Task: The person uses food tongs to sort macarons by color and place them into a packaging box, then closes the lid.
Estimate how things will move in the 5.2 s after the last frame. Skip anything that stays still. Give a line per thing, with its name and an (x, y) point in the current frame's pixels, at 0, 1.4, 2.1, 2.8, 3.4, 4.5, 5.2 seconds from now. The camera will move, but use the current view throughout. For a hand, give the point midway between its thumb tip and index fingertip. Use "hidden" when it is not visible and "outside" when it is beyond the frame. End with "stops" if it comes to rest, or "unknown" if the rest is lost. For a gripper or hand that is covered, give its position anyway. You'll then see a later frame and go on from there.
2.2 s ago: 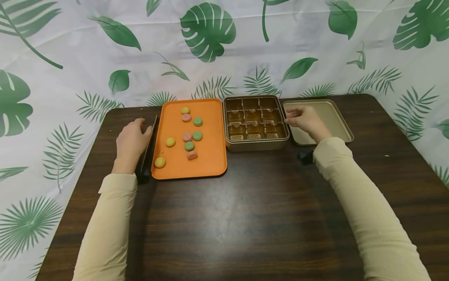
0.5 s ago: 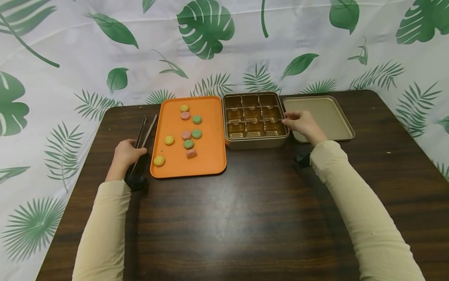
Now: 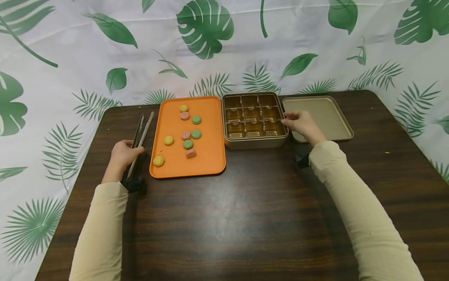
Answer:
metal food tongs: (140, 140) (159, 133) (161, 133) (161, 129) (186, 121) (203, 119) (192, 121)
pink macaron: (184, 116) (184, 116) (184, 116) (188, 106) (215, 98) (230, 100) (232, 111)
left hand: (140, 146) (161, 135) (162, 135) (166, 129) (191, 122) (208, 120) (196, 122)

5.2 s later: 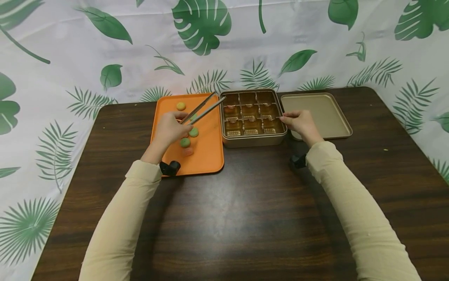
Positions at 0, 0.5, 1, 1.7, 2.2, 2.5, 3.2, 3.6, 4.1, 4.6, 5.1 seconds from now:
metal food tongs: (189, 120) (163, 132) (150, 141) (145, 146) (144, 147) (147, 146) (148, 140) (160, 134) (184, 132) (194, 130) (194, 131)
pink macaron: (184, 133) (184, 133) (184, 133) (184, 133) (184, 133) (182, 133) (183, 123) (196, 113) (219, 110) (227, 112) (232, 121)
left hand: (193, 121) (170, 130) (156, 141) (150, 146) (149, 148) (152, 147) (154, 142) (167, 134) (191, 131) (199, 132) (200, 131)

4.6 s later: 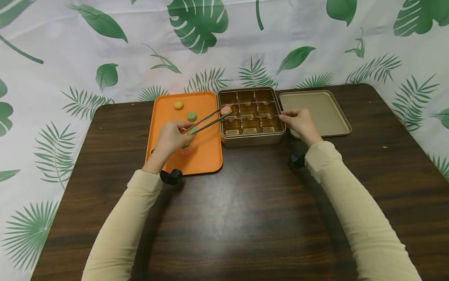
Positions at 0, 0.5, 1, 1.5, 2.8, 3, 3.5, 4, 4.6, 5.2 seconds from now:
metal food tongs: (192, 130) (191, 130) (185, 133) (162, 141) (143, 158) (143, 158) (143, 157) (152, 146) (178, 140) (186, 140)
pink macaron: (225, 111) (230, 120) stops
pink macaron: (185, 151) (185, 151) (185, 151) (185, 151) (185, 151) (187, 150) (187, 146) (196, 130) (225, 126) (232, 132)
left hand: (197, 132) (198, 130) (192, 133) (171, 141) (148, 160) (149, 160) (150, 159) (157, 147) (185, 141) (193, 140)

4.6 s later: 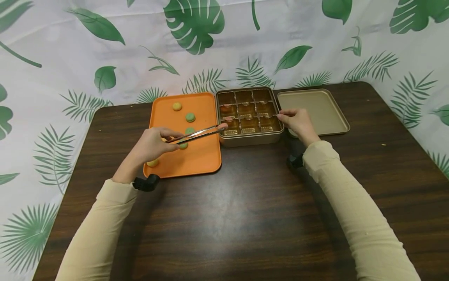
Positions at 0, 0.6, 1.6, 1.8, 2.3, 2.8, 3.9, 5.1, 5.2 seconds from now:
metal food tongs: (176, 140) (184, 140) (169, 134) (167, 134) (156, 127) (151, 126) (152, 127) (157, 121) (161, 119)
pink macaron: (223, 126) (230, 132) stops
yellow macaron: (177, 106) (177, 106) (177, 106) (177, 106) (177, 106) (177, 106) (177, 106) (186, 97) (190, 95)
left hand: (183, 141) (191, 141) (177, 133) (173, 132) (162, 127) (155, 126) (155, 127) (162, 121) (166, 118)

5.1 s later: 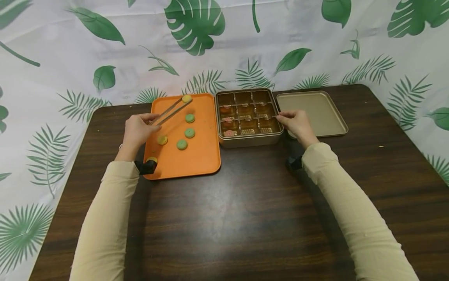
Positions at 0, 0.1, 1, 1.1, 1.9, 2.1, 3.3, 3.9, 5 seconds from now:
metal food tongs: (157, 122) (160, 120) (204, 114) (207, 114) (210, 115) (207, 117) (145, 137) (126, 146) (129, 151)
yellow macaron: (187, 98) (191, 96) (236, 92) (238, 93) (244, 107) stops
left hand: (162, 121) (166, 119) (209, 113) (211, 114) (216, 114) (214, 116) (152, 136) (132, 147) (133, 152)

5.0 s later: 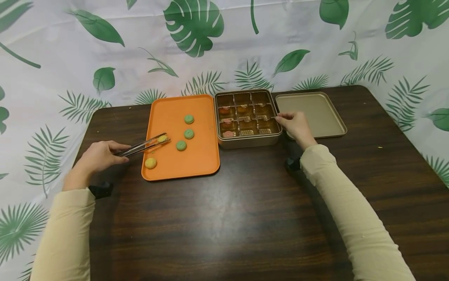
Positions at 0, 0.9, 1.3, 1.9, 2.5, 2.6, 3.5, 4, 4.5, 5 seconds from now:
metal food tongs: (128, 152) (154, 132) (184, 132) (208, 129) (209, 130) (208, 130) (160, 140) (138, 148) (119, 160) (113, 166)
yellow macaron: (162, 139) (187, 110) (219, 112) (242, 112) (243, 116) stops
left hand: (132, 153) (161, 133) (191, 132) (215, 129) (217, 130) (216, 130) (170, 139) (146, 148) (128, 159) (122, 167)

